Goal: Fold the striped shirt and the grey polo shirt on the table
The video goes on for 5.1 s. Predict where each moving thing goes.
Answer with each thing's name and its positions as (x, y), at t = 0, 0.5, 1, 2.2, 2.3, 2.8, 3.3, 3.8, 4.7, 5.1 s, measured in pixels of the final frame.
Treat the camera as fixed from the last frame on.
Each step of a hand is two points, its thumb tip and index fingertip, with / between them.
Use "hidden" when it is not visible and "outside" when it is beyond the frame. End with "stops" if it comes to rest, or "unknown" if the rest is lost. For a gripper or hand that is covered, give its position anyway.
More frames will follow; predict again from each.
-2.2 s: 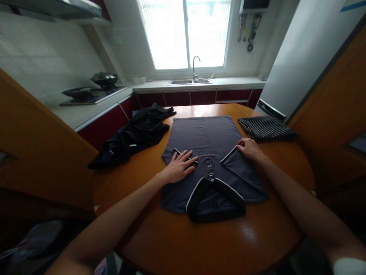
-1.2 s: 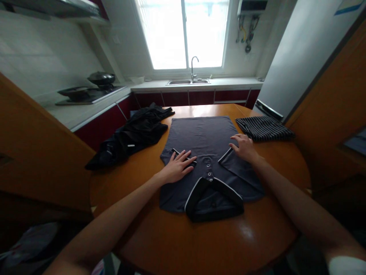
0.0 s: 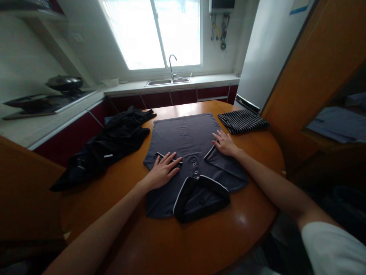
right hand: (213, 140)/(214, 133) (201, 152)/(200, 144) (203, 151)/(200, 143) (216, 195)/(202, 176) (223, 210)/(206, 184) (230, 195)/(215, 190) (218, 175)/(211, 173) (213, 180)/(205, 170) (232, 186)/(224, 187) (208, 197)/(199, 177)

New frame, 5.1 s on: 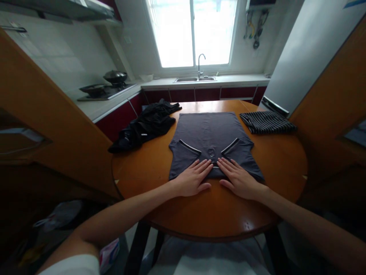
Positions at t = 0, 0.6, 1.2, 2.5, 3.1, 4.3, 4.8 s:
grey polo shirt: (211, 144) (212, 144) (211, 144) (211, 144) (211, 144) (211, 154) (209, 144)
left hand: (211, 186)/(215, 165) (189, 182)/(191, 167) (178, 177)/(176, 182) (198, 183)/(204, 167) (172, 181)/(187, 178) (165, 187)/(172, 186) (178, 143)/(174, 149)
right hand: (220, 180)/(215, 162) (237, 176)/(234, 159) (254, 173)/(255, 175) (224, 179)/(218, 162) (265, 178)/(248, 173) (272, 184)/(266, 185) (239, 138)/(241, 141)

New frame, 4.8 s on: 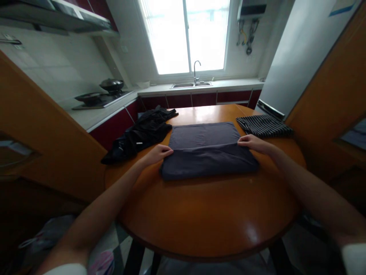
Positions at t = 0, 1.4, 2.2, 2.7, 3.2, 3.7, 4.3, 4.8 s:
left hand: (174, 153)/(171, 158) (201, 155)/(200, 145) (175, 146)/(176, 144) (177, 147)/(174, 147) (176, 144)/(173, 146) (173, 142)/(173, 143) (190, 152)/(186, 144) (185, 150)/(184, 142)
right hand: (236, 145)/(239, 148) (218, 150)/(222, 142) (234, 141)/(233, 138) (233, 142)/(234, 142) (235, 138)/(236, 140) (235, 139)/(235, 140) (218, 148)/(219, 141) (234, 139)/(236, 135)

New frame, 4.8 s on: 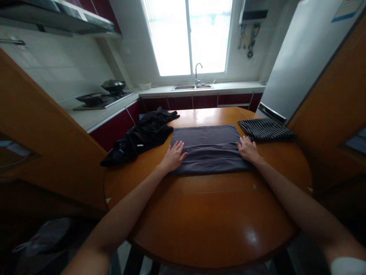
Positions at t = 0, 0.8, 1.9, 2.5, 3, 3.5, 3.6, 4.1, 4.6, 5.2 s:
grey polo shirt: (208, 150) (207, 149) (207, 149) (207, 150) (207, 149) (209, 155) (210, 163) (211, 168) (208, 168) (209, 170)
left hand: (187, 153)/(186, 144) (177, 146)/(177, 146) (198, 158)/(198, 149) (182, 151)/(181, 143) (175, 174)/(181, 163) (158, 182)/(174, 177) (155, 190)/(171, 186) (157, 188)/(165, 180) (174, 142)/(173, 136) (173, 139)/(173, 138)
right hand: (236, 142)/(238, 138) (236, 142)/(236, 142) (214, 154)/(214, 145) (237, 143)/(239, 137) (238, 170)/(231, 160) (262, 177)/(255, 179) (267, 186)/(260, 189) (264, 186)/(263, 188) (237, 139)/(241, 136) (236, 138)/(238, 135)

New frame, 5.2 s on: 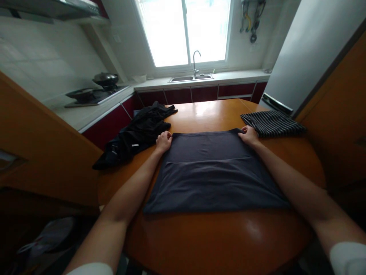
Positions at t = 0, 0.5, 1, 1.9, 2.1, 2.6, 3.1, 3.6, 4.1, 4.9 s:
grey polo shirt: (210, 170) (210, 169) (211, 169) (212, 168) (212, 169) (211, 169) (211, 167) (210, 170) (210, 167) (215, 185)
left hand: (171, 137)/(171, 136) (176, 145)/(175, 146) (174, 166)/(170, 165) (194, 182)/(199, 165) (173, 194)/(178, 175) (157, 224)/(169, 201) (174, 146)/(172, 139) (175, 136)/(174, 134) (171, 136)/(172, 132) (149, 183)/(153, 179)
right hand: (239, 134)/(241, 131) (242, 139)/(242, 137) (249, 161)/(251, 160) (225, 170)/(220, 157) (234, 176)/(229, 161) (269, 196)/(258, 178) (245, 140)/(248, 137) (234, 132)/(238, 128) (241, 130)/(244, 129) (280, 178)/(280, 175)

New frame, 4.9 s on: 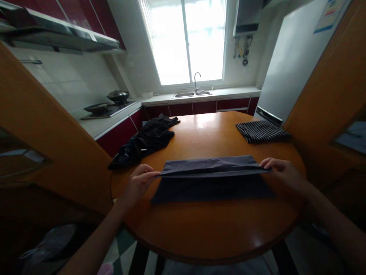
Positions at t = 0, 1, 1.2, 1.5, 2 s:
left hand: (157, 176)/(160, 174) (158, 195)/(161, 194) (162, 196)/(163, 193) (162, 193)/(165, 193) (157, 196)/(161, 196)
right hand: (265, 172)/(267, 171) (276, 191)/(274, 193) (273, 190)/(269, 191) (263, 190)/(261, 190) (271, 191)/(267, 193)

